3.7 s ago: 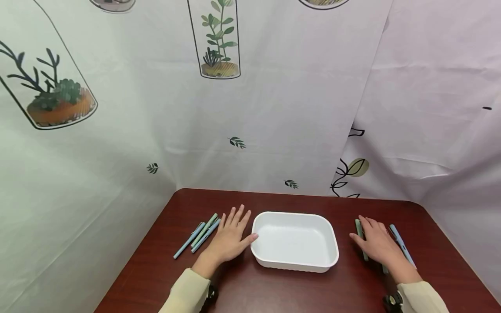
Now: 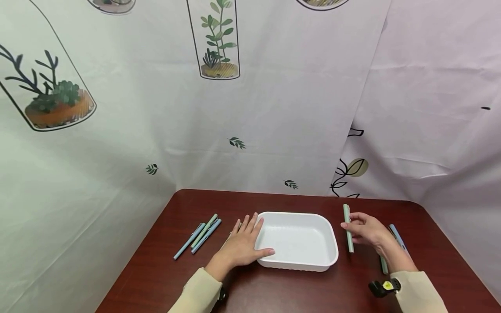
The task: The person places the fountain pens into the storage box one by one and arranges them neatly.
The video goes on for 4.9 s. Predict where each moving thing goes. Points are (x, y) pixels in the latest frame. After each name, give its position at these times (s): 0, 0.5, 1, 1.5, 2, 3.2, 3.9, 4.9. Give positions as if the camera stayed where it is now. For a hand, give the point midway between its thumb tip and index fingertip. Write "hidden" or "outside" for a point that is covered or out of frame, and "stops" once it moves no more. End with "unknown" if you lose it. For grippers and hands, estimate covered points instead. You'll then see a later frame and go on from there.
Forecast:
light green fountain pen: (348, 229) (339, 228) (330, 230) (320, 231) (307, 232) (286, 237) (275, 239) (268, 239)
right hand: (344, 224) (334, 222) (325, 224) (314, 225) (302, 227) (282, 234) (269, 239) (269, 238)

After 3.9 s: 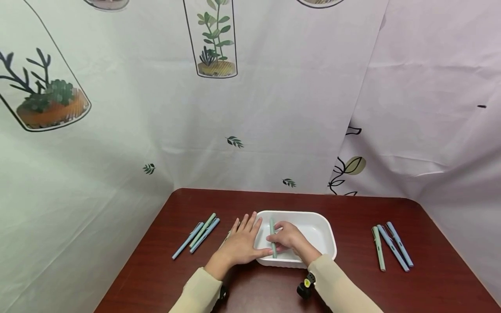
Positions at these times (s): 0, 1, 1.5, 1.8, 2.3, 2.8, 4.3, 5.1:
right hand: (267, 238) (268, 237) (288, 224) (306, 218) (332, 222) (354, 228) (376, 243) (375, 244)

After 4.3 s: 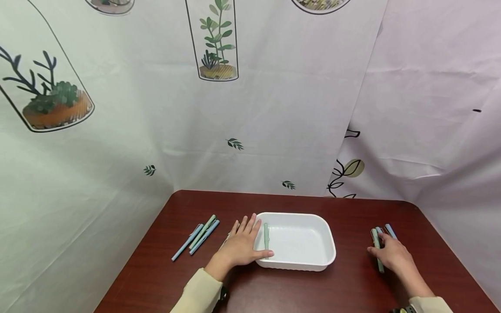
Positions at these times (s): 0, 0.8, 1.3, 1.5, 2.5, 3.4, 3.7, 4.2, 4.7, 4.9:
light green fountain pen: (378, 250) (374, 251) (374, 247) (373, 246) (359, 246) (345, 240) (338, 238) (328, 237) (314, 236) (309, 236)
right hand: (375, 245) (374, 245) (373, 241) (374, 239) (359, 239) (344, 232) (337, 232) (325, 231) (312, 230) (307, 230)

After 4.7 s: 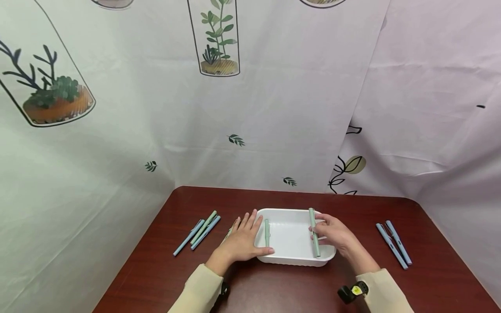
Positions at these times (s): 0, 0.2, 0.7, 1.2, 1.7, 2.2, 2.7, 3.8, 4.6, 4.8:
light green fountain pen: (315, 232) (310, 232) (301, 233) (291, 234) (283, 234) (278, 236) (275, 237) stops
right hand: (313, 226) (308, 226) (297, 228) (289, 230) (280, 231) (274, 234) (271, 236) (274, 237) (284, 232) (290, 228)

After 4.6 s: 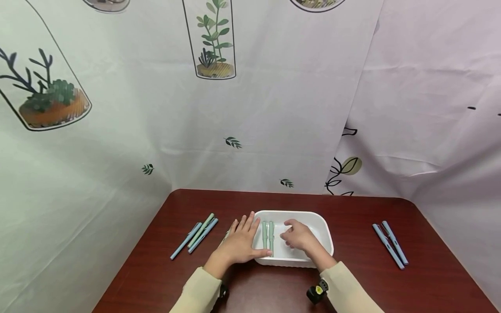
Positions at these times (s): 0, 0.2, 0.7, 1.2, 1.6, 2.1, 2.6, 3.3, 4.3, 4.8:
light blue fountain pen: (388, 246) (388, 246) (388, 246) (388, 246) (388, 246) (388, 246) (388, 246) (388, 246) (378, 249) (372, 246)
right hand: (281, 233) (287, 229) (308, 223) (330, 221) (344, 224) (357, 230) (372, 236) (381, 239) (376, 242) unknown

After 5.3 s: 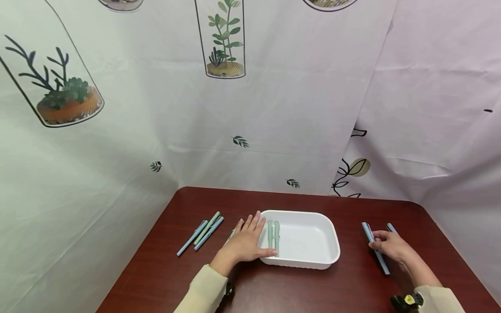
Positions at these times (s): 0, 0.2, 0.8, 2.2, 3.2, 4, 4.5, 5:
light blue fountain pen: (375, 247) (372, 245) (364, 241) (317, 233) (293, 236) (285, 239) stops

